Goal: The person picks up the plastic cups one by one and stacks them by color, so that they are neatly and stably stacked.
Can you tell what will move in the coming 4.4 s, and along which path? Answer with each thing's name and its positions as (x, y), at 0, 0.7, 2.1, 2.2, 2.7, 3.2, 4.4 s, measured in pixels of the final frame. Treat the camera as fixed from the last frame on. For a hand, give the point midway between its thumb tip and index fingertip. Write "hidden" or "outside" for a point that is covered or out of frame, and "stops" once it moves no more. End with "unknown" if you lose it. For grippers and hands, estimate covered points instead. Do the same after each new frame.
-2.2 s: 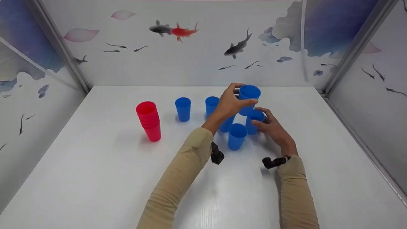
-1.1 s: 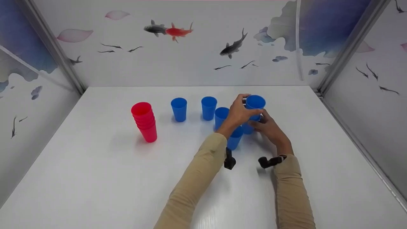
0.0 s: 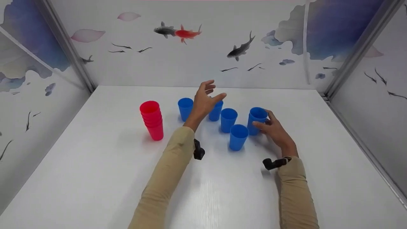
blue plastic cup: (185, 109) (185, 109) (186, 108) (186, 109) (188, 108) (189, 104) (216, 89)
left hand: (222, 88) (197, 86) (188, 103) (188, 103) (190, 104) (192, 99) (220, 85)

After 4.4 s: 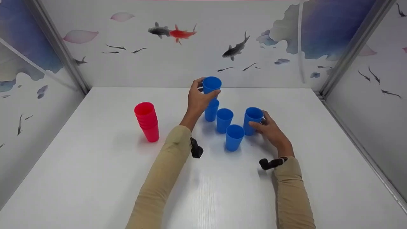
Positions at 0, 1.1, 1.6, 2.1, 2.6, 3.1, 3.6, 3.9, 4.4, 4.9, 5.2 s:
blue plastic cup: (212, 89) (249, 98) (256, 103) (255, 114) stops
left hand: (215, 85) (252, 92) (258, 97) (252, 100) (240, 107) (239, 118) (234, 127) (233, 132) (236, 135) (240, 134) (241, 129)

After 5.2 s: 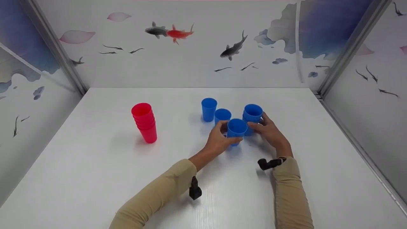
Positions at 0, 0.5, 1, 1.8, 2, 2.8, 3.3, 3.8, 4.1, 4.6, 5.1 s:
blue plastic cup: (236, 132) (239, 115) (245, 98) (256, 97) (256, 100) (253, 112) stops
left hand: (239, 129) (241, 113) (246, 96) (258, 94) (257, 97) (237, 100) (224, 107) (221, 115) (223, 115) (225, 113) (227, 111)

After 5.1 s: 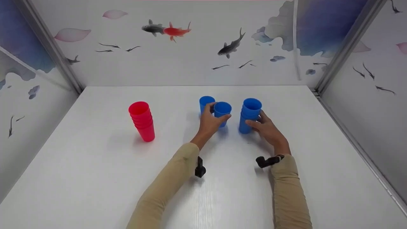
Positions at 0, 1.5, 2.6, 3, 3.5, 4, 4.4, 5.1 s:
blue plastic cup: (222, 114) (255, 89) (252, 106) stops
blue plastic cup: (206, 104) (206, 104) (206, 104) (206, 104) (206, 104) (208, 107) (211, 106) (225, 95)
left hand: (225, 109) (260, 83) (229, 86) (212, 88) (208, 98) (210, 104) (211, 103) (225, 89)

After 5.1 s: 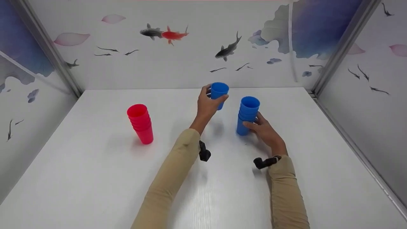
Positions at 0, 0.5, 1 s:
blue plastic cup: (219, 95) (228, 88) (241, 83)
left hand: (222, 91) (232, 82) (243, 79)

